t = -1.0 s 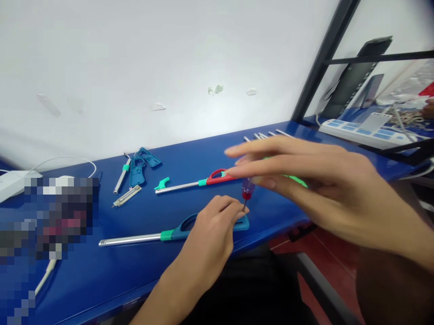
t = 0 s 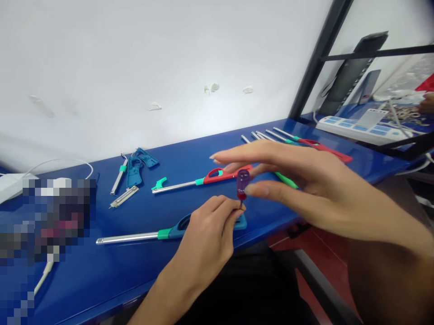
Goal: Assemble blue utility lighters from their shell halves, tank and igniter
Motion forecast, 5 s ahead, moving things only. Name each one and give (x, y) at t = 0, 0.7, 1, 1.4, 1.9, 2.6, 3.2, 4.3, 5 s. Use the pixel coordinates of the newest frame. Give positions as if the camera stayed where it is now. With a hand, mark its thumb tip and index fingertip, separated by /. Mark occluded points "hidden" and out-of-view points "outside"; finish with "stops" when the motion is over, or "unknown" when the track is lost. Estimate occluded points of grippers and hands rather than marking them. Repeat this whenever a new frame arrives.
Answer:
purple and red screwdriver: (242, 189) (245, 191) (246, 192) (245, 191) (241, 195) (240, 199) (252, 188) (239, 190) (241, 194)
left hand: (238, 211)/(247, 214) (238, 212)/(248, 213) (238, 211)/(248, 213) (235, 211)/(247, 216) (235, 212)/(249, 217) (233, 215)/(247, 215) (237, 213)/(248, 219) (235, 212)/(243, 219) (236, 220)/(244, 221)
right hand: (243, 192)/(214, 170) (236, 194)/(237, 190) (242, 181)/(222, 178) (248, 180)/(218, 176) (243, 186)/(219, 187) (238, 193)/(218, 187) (248, 182)/(224, 164) (238, 184)/(212, 174) (233, 186)/(223, 182)

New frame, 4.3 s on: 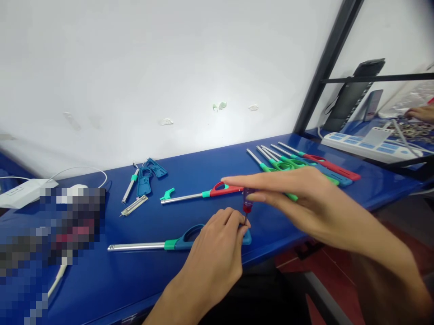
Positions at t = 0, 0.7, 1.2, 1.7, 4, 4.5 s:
assembled blue utility lighter: (184, 242) (193, 242) (197, 239) (196, 240) hidden (275, 173)
purple and red screwdriver: (248, 204) (249, 208) hidden hidden hidden (248, 194)
left hand: (242, 226)/(250, 234) (243, 234)/(252, 236) (247, 235)/(251, 231) (245, 233)/(252, 232) (189, 216)/(191, 203) (159, 201)/(166, 194)
right hand: (247, 199)/(223, 188) (243, 201)/(232, 196) unknown

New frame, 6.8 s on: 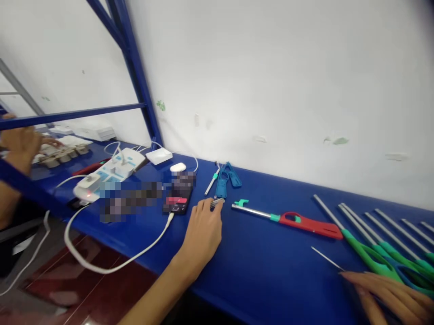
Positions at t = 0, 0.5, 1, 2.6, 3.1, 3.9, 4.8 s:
clear lighter fuel tank: (217, 202) (221, 205) (225, 208) (238, 225) (240, 224) (244, 226) (239, 225)
blue lighter shell half: (221, 186) (221, 186) (221, 186) (221, 186) (221, 186) (221, 186) (250, 191)
left hand: (215, 217)/(222, 203) (213, 220)/(228, 208) (220, 217)/(228, 213) (236, 222)/(240, 221) (234, 226)/(242, 222) (235, 226)/(243, 223) unknown

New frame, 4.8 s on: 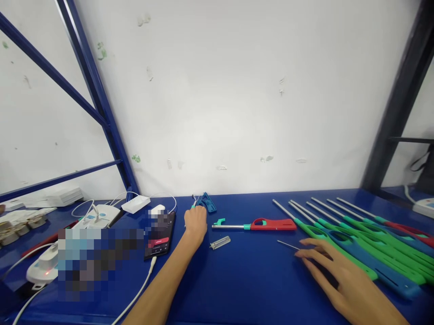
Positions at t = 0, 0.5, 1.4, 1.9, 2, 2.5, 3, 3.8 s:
blue lighter shell half: (224, 208) (238, 204) (261, 247) (263, 254) (259, 251) (255, 253) (261, 258) (253, 244)
right hand: (305, 262)/(297, 254) (301, 265)/(294, 256) (300, 269)/(294, 260) (304, 271)/(298, 257) (304, 270)/(296, 252) (302, 268)/(294, 247) (301, 269)/(296, 261) (266, 230)/(261, 232)

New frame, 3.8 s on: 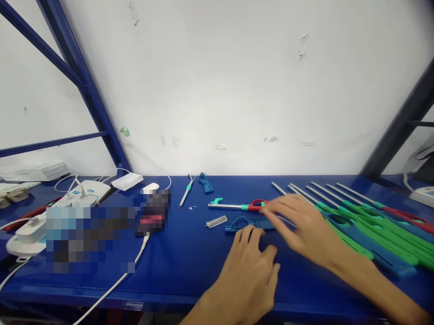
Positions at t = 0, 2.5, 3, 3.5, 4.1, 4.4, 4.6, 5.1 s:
blue lighter shell half: (250, 225) (254, 217) stops
blue lighter shell half: (205, 184) (264, 265) (266, 270) (265, 270) (267, 267) (264, 262) (259, 260) (259, 260)
left hand: (280, 268)/(279, 254) (188, 216)/(190, 211) (197, 216)/(194, 205) (197, 213)/(194, 204) (199, 219)/(196, 224) (199, 215)/(199, 221) (189, 210)/(191, 213) unknown
right hand: (267, 212)/(261, 213) (294, 273)/(288, 259) (293, 274)/(287, 258) (289, 273)/(284, 257) (291, 259)/(292, 253) (294, 256)/(291, 250) (292, 246)/(292, 240) (223, 224)/(214, 222)

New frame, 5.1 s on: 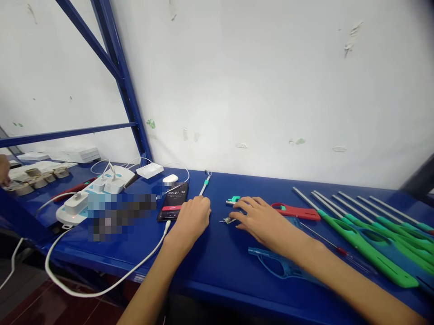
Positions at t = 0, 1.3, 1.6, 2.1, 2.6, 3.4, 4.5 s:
clear lighter fuel tank: (230, 219) (276, 222) (275, 225) (274, 228) (272, 227) (264, 229) (266, 224)
right hand: (241, 221)/(231, 217) (273, 223)/(264, 221) (272, 225)/(263, 222) (269, 225)/(261, 224) (270, 227)/(262, 224) (267, 237)/(253, 228) (267, 223)/(261, 220)

